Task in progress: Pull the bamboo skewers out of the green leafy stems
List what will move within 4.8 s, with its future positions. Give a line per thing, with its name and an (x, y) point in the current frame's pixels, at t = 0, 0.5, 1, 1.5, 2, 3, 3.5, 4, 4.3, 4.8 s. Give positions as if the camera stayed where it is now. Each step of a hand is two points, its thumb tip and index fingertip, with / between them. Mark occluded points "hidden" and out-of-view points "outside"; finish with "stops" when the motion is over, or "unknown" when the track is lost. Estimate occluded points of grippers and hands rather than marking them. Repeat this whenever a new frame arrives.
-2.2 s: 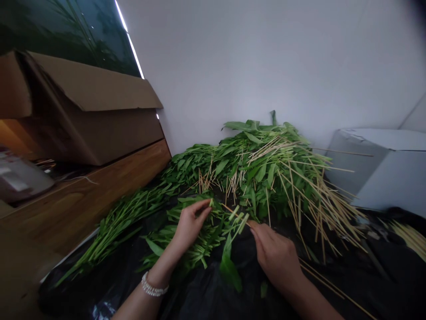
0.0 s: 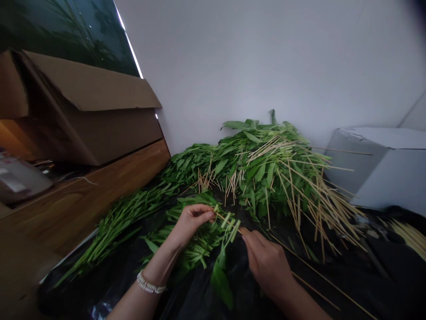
bamboo skewer threaded with leafy stems: (230, 228) (229, 228) (244, 217) (258, 205) (255, 206) (253, 207) (252, 208) (254, 205) stops
green leafy stem: (214, 213) (219, 224) hidden hidden hidden hidden hidden hidden hidden hidden
left hand: (215, 214)/(214, 213) (220, 220)/(220, 221) (215, 223)/(218, 224) (215, 231)/(217, 229) (209, 206)/(212, 205) (207, 210)/(209, 209) (203, 208)/(208, 203) (220, 211)/(223, 213) (201, 184)/(206, 182) (213, 212)/(217, 210)

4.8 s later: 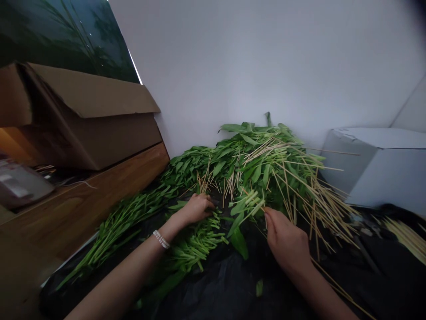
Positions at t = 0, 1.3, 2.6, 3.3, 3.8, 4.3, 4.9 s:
bamboo skewer threaded with leafy stems: (252, 205) (249, 207) (230, 223) (231, 223) (230, 223) (229, 224) (228, 226)
green leafy stem: (212, 213) (195, 189) (213, 210) (213, 210) (214, 210) (215, 210) (214, 216)
left hand: (212, 213)/(216, 211) (197, 186)/(200, 182) (215, 208)/(222, 205) (217, 211)/(217, 208) (217, 211)/(215, 208) (215, 209)/(218, 207) (218, 217)/(217, 216)
right hand: (268, 217)/(263, 210) (266, 218)/(260, 211) (248, 233)/(241, 225) (250, 234)/(241, 223) (249, 234)/(241, 224) (249, 234)/(240, 225) (246, 238)/(236, 229)

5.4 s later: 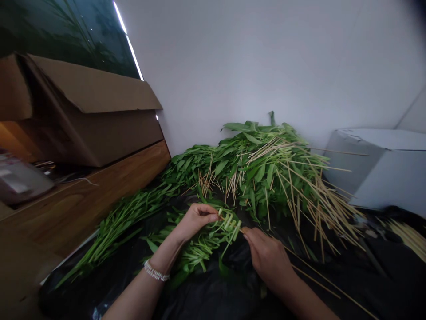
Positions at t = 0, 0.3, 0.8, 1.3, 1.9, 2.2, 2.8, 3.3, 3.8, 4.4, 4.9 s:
bamboo skewer threaded with leafy stems: (231, 226) (231, 225) (285, 193) (278, 192) (274, 193) (272, 194) (292, 188) (279, 197) (282, 196) (260, 206) (257, 206)
green leafy stem: hidden hidden hidden hidden hidden hidden hidden hidden (192, 250) (204, 238) (190, 203)
left hand: (221, 218)/(221, 217) (224, 218)/(223, 215) (222, 216)/(226, 213) (219, 215)/(222, 218) (186, 265)/(204, 233) (191, 213)/(206, 200) (192, 221)/(197, 219) (202, 237)/(214, 227) (191, 227)/(200, 224) (208, 226)/(212, 226) (192, 184)/(197, 183)
right hand: (250, 237)/(240, 232) (250, 236)/(240, 230) (302, 206)/(295, 202) (292, 210)/(287, 204) (293, 210)/(287, 203) (291, 210)/(286, 203) (312, 207)/(304, 198) (298, 213)/(292, 202) (300, 210)/(295, 201) (284, 223)/(274, 208) (281, 218)/(273, 206)

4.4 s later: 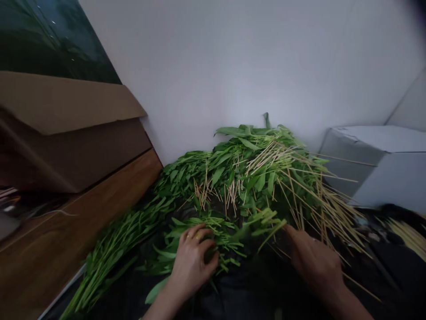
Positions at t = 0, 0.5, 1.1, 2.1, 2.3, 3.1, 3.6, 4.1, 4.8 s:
bamboo skewer threaded with leafy stems: (268, 224) (265, 224) (256, 210) (234, 201) (235, 201) (236, 202) (234, 201) (232, 204) (238, 156)
green leafy stem: (210, 267) (194, 246) (213, 212) (212, 192) (213, 190) (216, 192) (216, 192) (217, 196) hidden
left hand: (213, 251)/(217, 249) (194, 220)/(199, 217) (218, 203)/(220, 192) (217, 192)/(215, 184) (214, 188)/(214, 182) (219, 191)/(217, 185) (220, 192)/(220, 189) (223, 197)/(219, 196) (227, 204)/(220, 177)
right hand: (295, 243)/(283, 227) (292, 237)/(282, 224) (283, 222)/(275, 217) (263, 213)/(249, 205) (265, 212)/(250, 205) (264, 212)/(249, 206) (261, 213)/(246, 207) (257, 213)/(244, 208) (293, 190)/(286, 190)

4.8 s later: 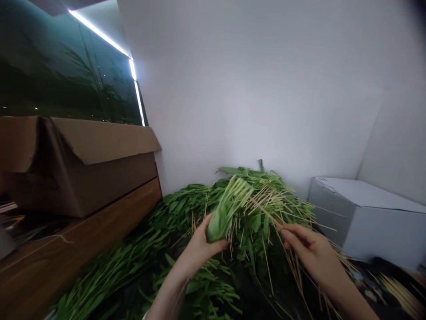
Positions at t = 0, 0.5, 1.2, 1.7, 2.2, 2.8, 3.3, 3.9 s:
bamboo skewer threaded with leafy stems: (240, 197) (275, 179) (244, 170) (252, 175) (254, 179) stops
left hand: (229, 241)/(223, 214) (260, 280)/(266, 262) (239, 228)/(241, 238) (232, 199)/(233, 201) (245, 198)/(248, 197) (242, 191)/(244, 191) (246, 195)/(253, 194) (248, 195)/(251, 197)
right hand: (284, 232)/(279, 232) (284, 225)/(277, 224) (265, 240)/(262, 223) (267, 245)/(262, 225) (284, 234)/(280, 218) (285, 233)/(278, 220) (284, 233)/(277, 221) (281, 234)/(273, 226)

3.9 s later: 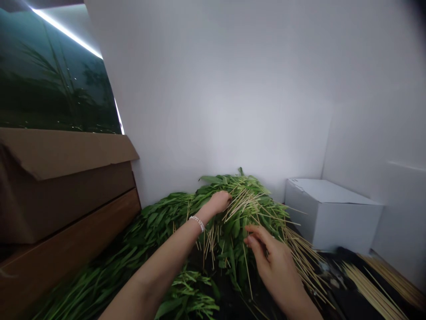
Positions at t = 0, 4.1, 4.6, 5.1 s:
left hand: (229, 201)/(232, 204) (180, 203)/(180, 197) unknown
right hand: (252, 238)/(245, 231) (400, 305)/(398, 308) outside outside

